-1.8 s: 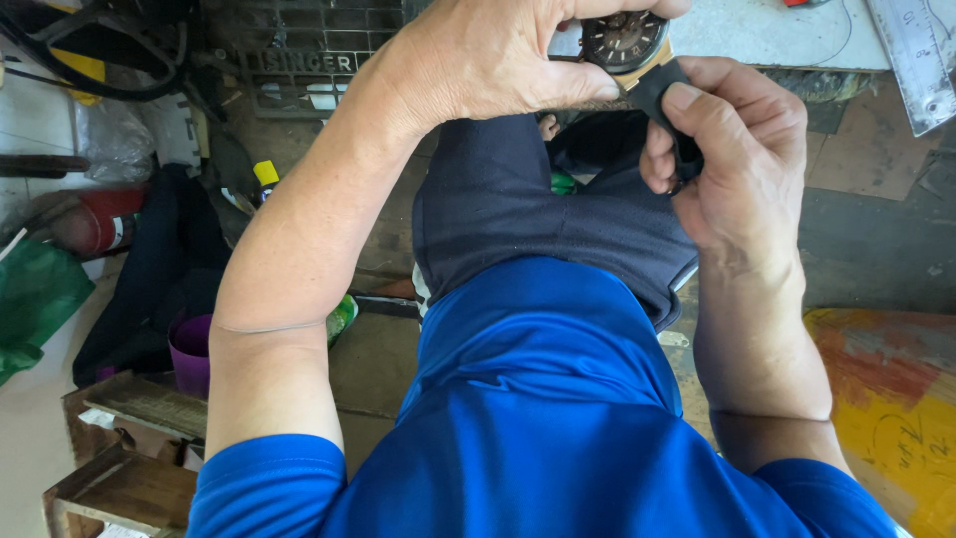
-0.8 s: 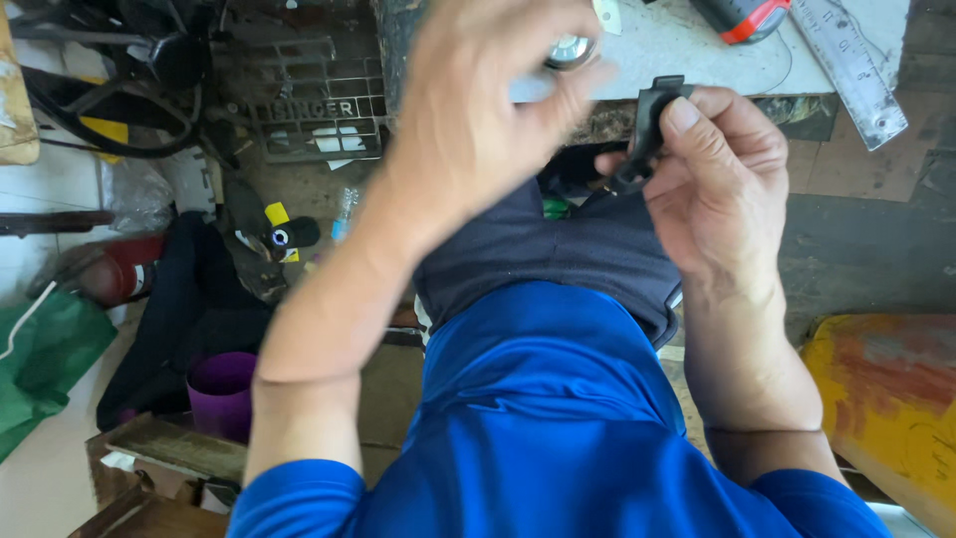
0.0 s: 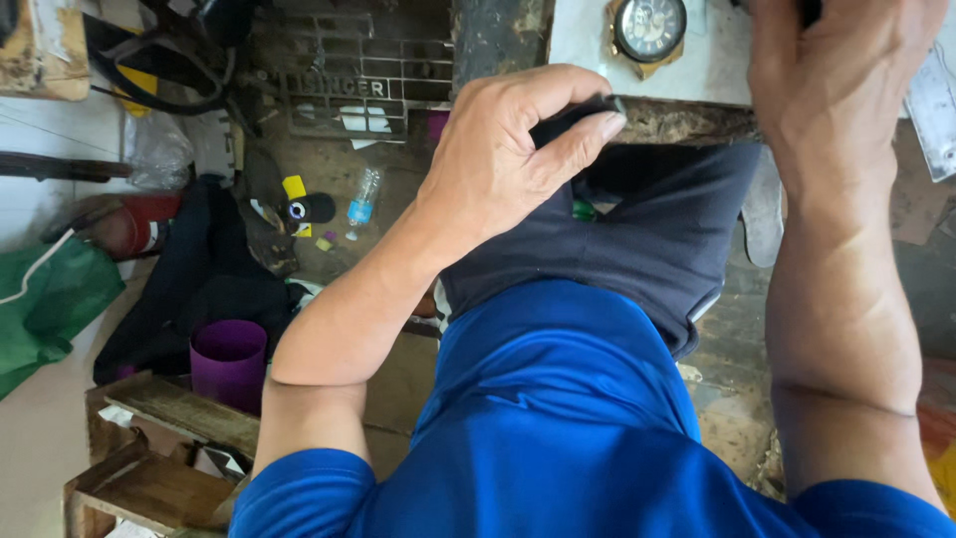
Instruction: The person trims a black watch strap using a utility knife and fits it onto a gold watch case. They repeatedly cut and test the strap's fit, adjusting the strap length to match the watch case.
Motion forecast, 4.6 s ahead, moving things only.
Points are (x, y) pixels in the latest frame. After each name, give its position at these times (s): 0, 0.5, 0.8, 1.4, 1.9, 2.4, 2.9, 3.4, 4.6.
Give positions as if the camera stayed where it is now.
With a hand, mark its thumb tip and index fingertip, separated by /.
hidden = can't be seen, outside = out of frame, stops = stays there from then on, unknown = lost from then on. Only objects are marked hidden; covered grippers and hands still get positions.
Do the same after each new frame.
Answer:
black watch strap with buckle: (571, 120) (556, 132) (590, 159) (596, 153) (550, 86) (533, 87) (499, 57) (495, 54) (493, 42)
red and black utility knife: (817, 29) (799, 21) (696, 121) (698, 138) (662, 149) (628, 196) (634, 183) (603, 187) (575, 162)
left hand: (615, 118)/(598, 128) (595, 148)/(564, 152) (589, 180)/(564, 164) (598, 190)/(588, 153) (576, 145)/(585, 131) (553, 133)/(556, 135) (511, 99)/(513, 94) (524, 106)/(521, 105) (516, 90)/(527, 104)

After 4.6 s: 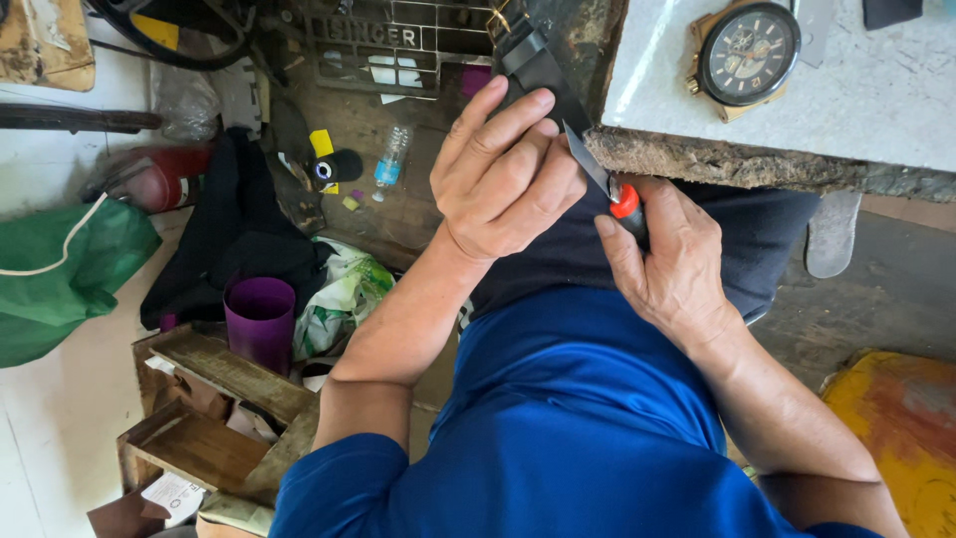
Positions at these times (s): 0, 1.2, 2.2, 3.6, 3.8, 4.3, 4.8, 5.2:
red and black utility knife: (623, 200) (623, 200) (622, 214) (615, 204) (620, 215) (616, 212) (604, 203) (598, 198)
left hand: (561, 134)/(574, 149) (571, 141)/(575, 150) (562, 137)/(572, 149) (555, 128)/(573, 149) (550, 129)/(571, 153) (558, 129)/(558, 149) (563, 137)/(553, 137) (555, 142)/(543, 134)
right hand: (606, 223)/(622, 185) (605, 222)/(624, 188) (604, 231)/(620, 191) (595, 225)/(615, 180) (600, 235)/(620, 193) (597, 236)/(619, 187) (589, 226)/(617, 181) (585, 219)/(617, 186)

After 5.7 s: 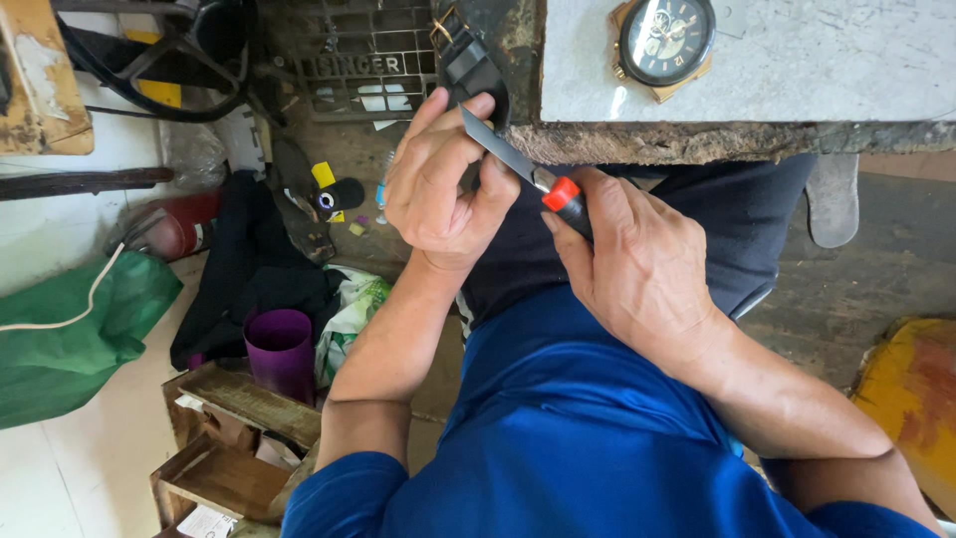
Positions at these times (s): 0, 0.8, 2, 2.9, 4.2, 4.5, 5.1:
red and black utility knife: (562, 196) (572, 206) (572, 208) (611, 208) (578, 204) (573, 197) (577, 192)
right hand: (552, 216)/(577, 181) (560, 229)/(591, 196) (560, 230)/(588, 193) (591, 236)/(591, 205) (569, 228)/(564, 229) (565, 221)/(563, 230) (565, 222)/(576, 180)

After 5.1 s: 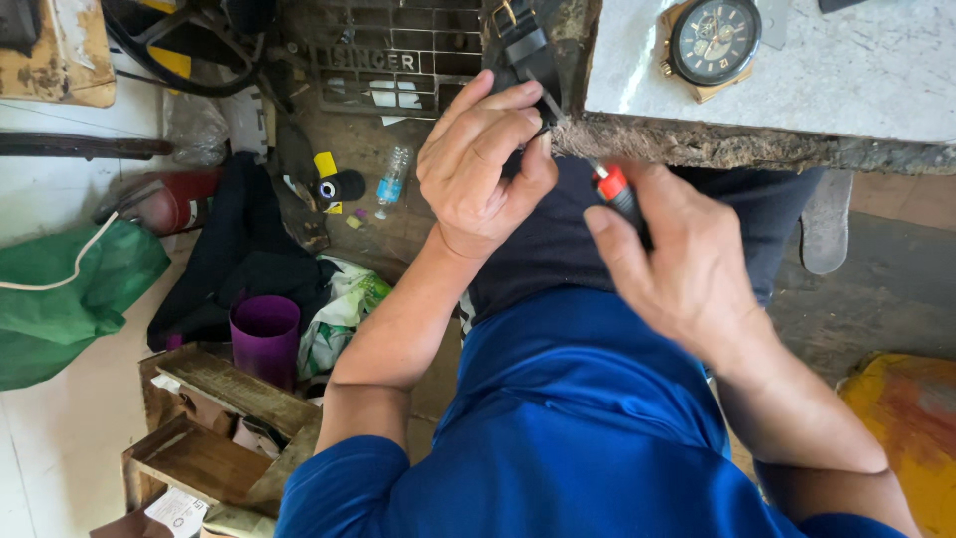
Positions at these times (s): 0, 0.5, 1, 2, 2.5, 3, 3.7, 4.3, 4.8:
red and black utility knife: (611, 184) (599, 188) (608, 200) (604, 208) (674, 130) (624, 113) (699, 190) (592, 186) (599, 191)
left hand: (541, 128)/(538, 124) (541, 126)/(538, 128) (531, 119)/(538, 133) (538, 124)/(536, 117) (541, 132)/(541, 135) (533, 133)/(534, 143) (519, 105)/(513, 87) (514, 117)/(530, 118) (512, 113)/(535, 128)
right hand: (598, 211)/(610, 173) (585, 211)/(603, 166) (597, 221)/(613, 181) (588, 228)/(605, 193) (605, 154)/(619, 141) (578, 141)/(588, 126) (648, 211)/(650, 182) (582, 213)/(601, 165) (587, 217)/(607, 170)

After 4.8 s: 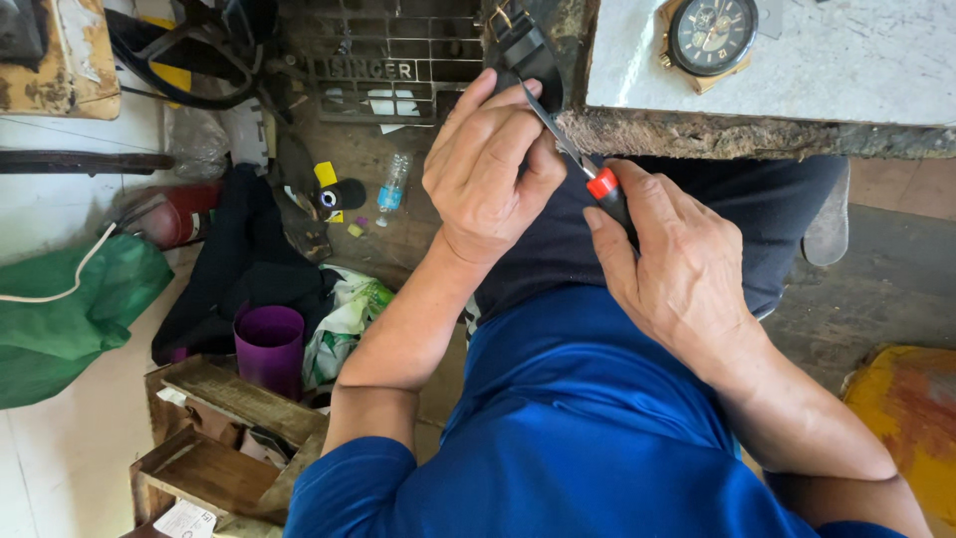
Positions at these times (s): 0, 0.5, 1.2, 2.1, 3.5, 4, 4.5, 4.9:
black watch strap with buckle: (530, 57) (535, 55) (541, 57) (541, 56) (532, 43) (540, 55) (702, 256) (710, 305)
red and black utility knife: (603, 185) (581, 165) (602, 196) (602, 188) (603, 172) (837, 70) outside outside
left hand: (517, 110)/(540, 124) (517, 110)/(540, 125) (527, 113)/(544, 126) (530, 112)/(536, 107) (543, 121)/(542, 110) (532, 114)/(542, 105) (627, 226)/(649, 211) (711, 327)/(711, 313)
right hand: (593, 211)/(611, 165) (577, 193)/(602, 145) (596, 219)/(621, 172) (594, 209)/(618, 159) (602, 196)/(601, 196) (788, 110)/(844, 33) (900, 53)/(831, 66) (693, 324)/(690, 278)

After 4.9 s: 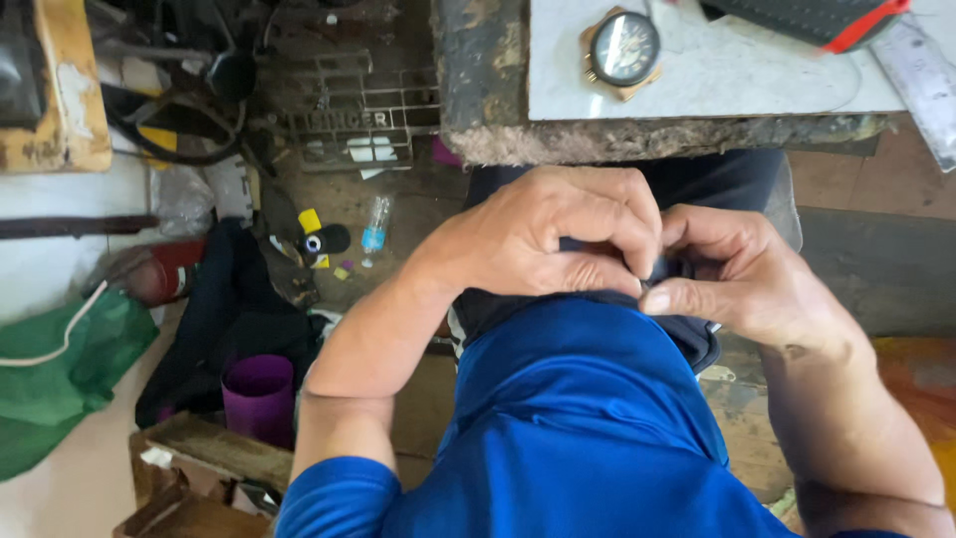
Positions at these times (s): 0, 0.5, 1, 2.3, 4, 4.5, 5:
gold watch case with black dial: (623, 49) (637, 63) (633, 88) (629, 72) stops
black watch strap with buckle: (654, 275) (719, 184) (712, 177) (664, 181) (485, 94) stops
red and black utility knife: (807, 18) (807, 18) (807, 18) (807, 18) (825, 73) (576, 186) (560, 180)
left hand: (646, 281)/(647, 272) (606, 138)/(668, 63) (613, 141)/(680, 67) (654, 185)/(640, 190) (518, 137)/(516, 141) (518, 151)/(517, 148) (511, 148)/(513, 144)
right hand: (649, 301)/(642, 262) (718, 187)/(706, 190) (711, 167)/(699, 185) (692, 174)/(676, 166) (852, 158)/(811, 143) (591, 205)/(574, 199) (576, 201)/(564, 191)

